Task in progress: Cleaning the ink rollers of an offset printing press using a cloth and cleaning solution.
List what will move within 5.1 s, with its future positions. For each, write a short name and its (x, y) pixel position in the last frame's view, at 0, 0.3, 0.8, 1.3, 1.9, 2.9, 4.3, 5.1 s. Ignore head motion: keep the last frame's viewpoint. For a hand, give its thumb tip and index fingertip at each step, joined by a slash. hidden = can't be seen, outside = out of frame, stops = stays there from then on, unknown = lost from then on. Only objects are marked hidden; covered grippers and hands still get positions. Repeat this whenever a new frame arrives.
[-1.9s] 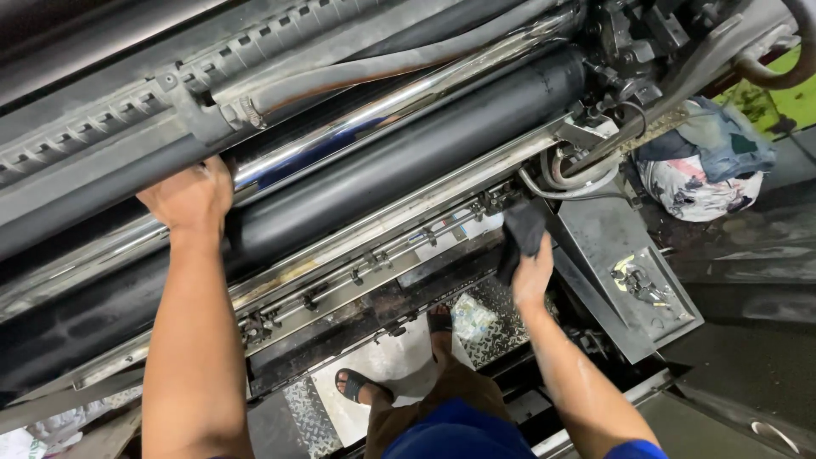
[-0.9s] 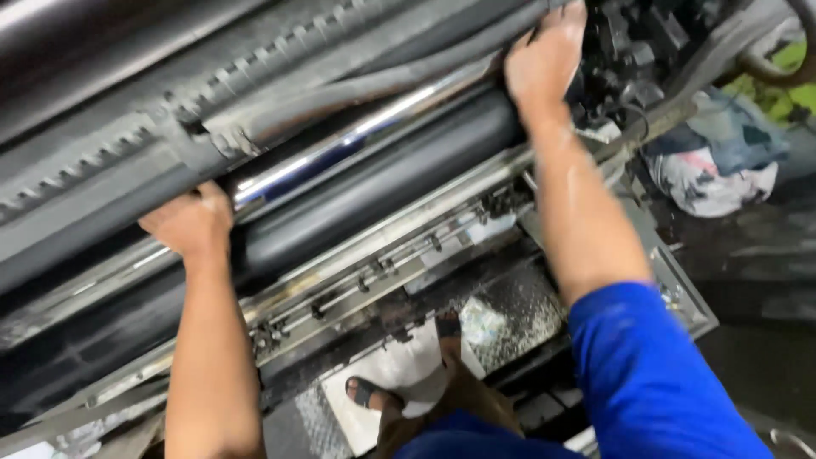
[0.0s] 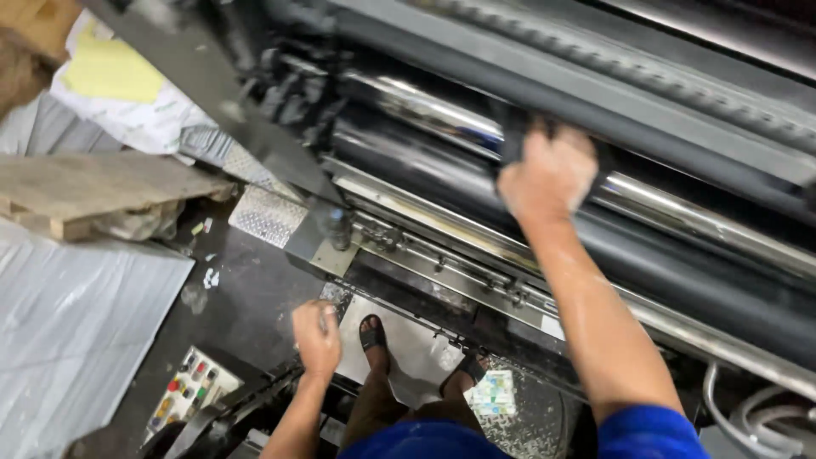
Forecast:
dark cleaning cloth: (542, 143) (408, 90) (387, 99) (384, 84) (359, 68) (356, 83) outside (546, 215)
left hand: (327, 307)/(327, 306) (339, 298)/(339, 296) (286, 293)/(288, 293) (271, 283)/(273, 285) (279, 272)/(279, 275) (315, 224)/(311, 220) (468, 172)/(454, 157) (473, 176)/(460, 162)
right hand: (526, 154)/(539, 116) (381, 109)/(374, 52) (394, 130)/(392, 122) (392, 120)/(372, 105) (367, 108)/(360, 81) (357, 101)/(369, 80) outside (524, 238)/(542, 226)

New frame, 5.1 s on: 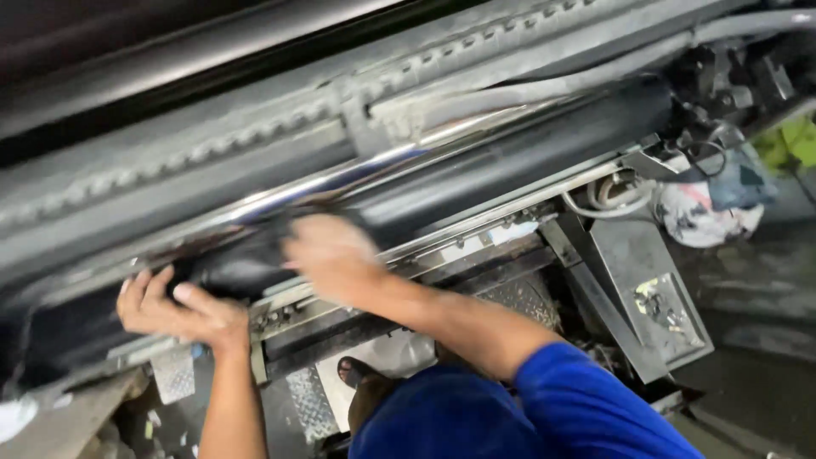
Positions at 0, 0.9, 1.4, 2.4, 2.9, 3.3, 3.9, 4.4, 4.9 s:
dark cleaning cloth: (291, 238) (43, 336) (238, 305) (225, 450) outside (216, 360) (261, 344) (210, 370) (233, 398)
clear plastic bottle with blue cap: (219, 347) (219, 347) (219, 347) (219, 347) (219, 347) (219, 347) (217, 345) (231, 422) (273, 440)
left hand: (179, 284)/(169, 274) (134, 443)/(127, 441) (181, 439)/(171, 431) outside outside (227, 448)/(221, 449) (232, 334)/(201, 348) (207, 413)/(207, 403) (249, 402)/(268, 412)
right hand: (292, 272)/(297, 249) (77, 343)/(23, 345) (231, 288)/(222, 268) (207, 422)/(186, 401) outside (221, 379)/(208, 342) (253, 344)/(254, 335) (195, 367)/(199, 354) (219, 387)/(228, 392)

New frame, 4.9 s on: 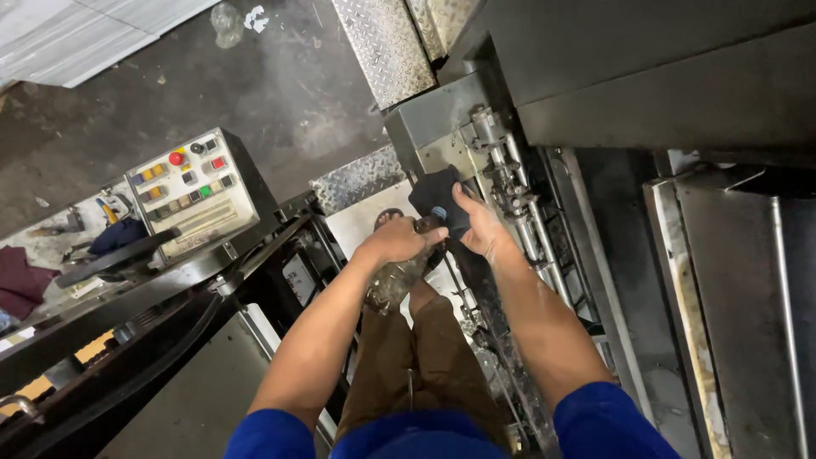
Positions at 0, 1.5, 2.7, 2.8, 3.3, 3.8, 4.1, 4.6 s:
dark cleaning cloth: (439, 198) (516, 194) outside outside outside outside outside outside
clear plastic bottle with blue cap: (400, 268) (458, 184) (491, 151) stops
left hand: (446, 235)/(412, 231) (473, 205)/(475, 168) (421, 205)/(401, 174) (397, 208)/(380, 180) (391, 205)/(380, 182) (352, 176)/(338, 158) (390, 186)/(380, 159) (309, 181)/(298, 159)
right hand: (458, 185)/(439, 183) (526, 193)/(521, 176) (777, 404)/outside (766, 347)/outside outside (778, 315)/outside outside outside

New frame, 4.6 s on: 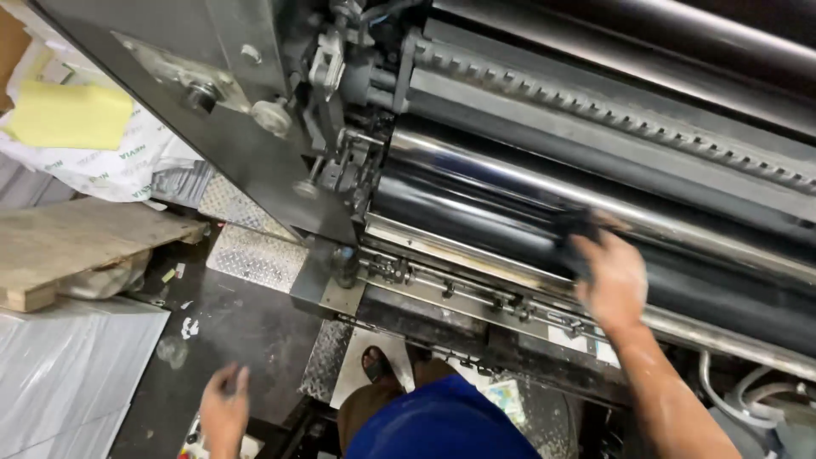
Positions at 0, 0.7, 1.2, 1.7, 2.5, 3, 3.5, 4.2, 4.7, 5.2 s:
dark cleaning cloth: (578, 242) (734, 288) (697, 285) (764, 304) outside outside outside (684, 280) (381, 171) (711, 291)
left hand: (243, 372)/(231, 368) (225, 347)/(215, 343) (346, 295)/(338, 287) (420, 287)/(411, 281) (414, 309)/(405, 306) unknown
right hand: (583, 280)/(575, 238) (681, 291)/(697, 274) (685, 314)/(694, 277) (757, 329)/(772, 303) outside outside outside (667, 292)/(686, 277) (398, 202)/(382, 182) (707, 325)/(715, 293)

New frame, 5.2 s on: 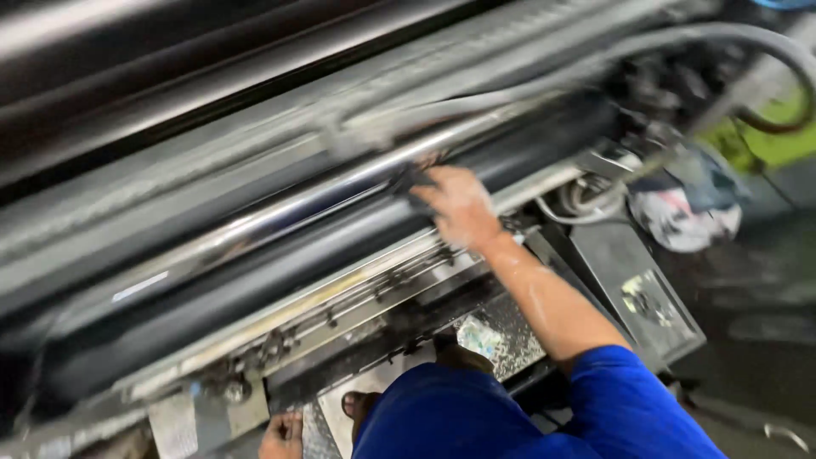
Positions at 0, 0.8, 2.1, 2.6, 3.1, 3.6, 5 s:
dark cleaning cloth: (418, 186) (496, 153) (430, 134) (491, 169) (547, 202) (530, 172) (553, 252)
shiny chrome roller: (331, 191) (331, 191) (331, 191) (338, 183) (348, 175) (347, 178) (356, 170)
left hand: (299, 412)/(294, 421) (250, 350)/(253, 351) (246, 438)/(256, 435) (276, 191)/(261, 179) (285, 177)/(274, 174) (281, 168)/(273, 167) (294, 171)/(276, 154)
right hand: (443, 211)/(418, 187) (498, 174)/(494, 144) (413, 146)/(421, 120) (570, 69)/(593, 36) (546, 215)/(578, 202) (530, 184)/(559, 163) (549, 263)/(566, 245)

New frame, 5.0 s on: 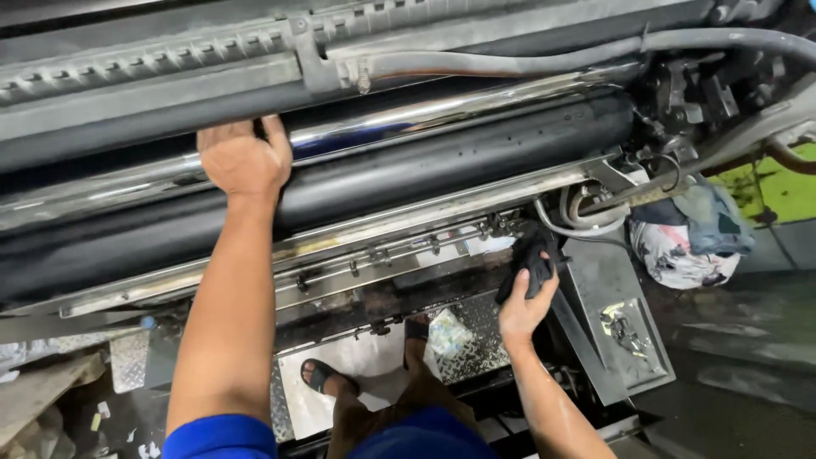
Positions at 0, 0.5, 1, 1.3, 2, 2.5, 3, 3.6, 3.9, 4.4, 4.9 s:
dark cleaning cloth: (530, 263) (530, 257) (614, 103) (438, 159) (602, 106) (299, 195) (437, 152) outside outside outside outside
shiny chrome roller: (344, 135) (337, 132) (333, 138) (336, 136) (320, 142) (332, 139) (340, 122) stops
left hand: (267, 118)/(250, 95) (263, 107)/(247, 98) (259, 107)/(238, 97) (258, 114)/(223, 88) (255, 108)/(224, 78) (271, 113)/(249, 113) outside (222, 429)/(233, 436) (217, 447)/(231, 451) (223, 442)/(236, 444) (223, 436)/(239, 444)
right hand: (524, 272)/(545, 257) (531, 266)/(546, 249) (587, 119)/(612, 95) (449, 187)/(433, 163) (592, 115)/(617, 94) (291, 219)/(279, 204) (426, 177)/(429, 153) (41, 316)/outside (54, 278)/outside (63, 284)/(4, 294) (50, 285)/outside

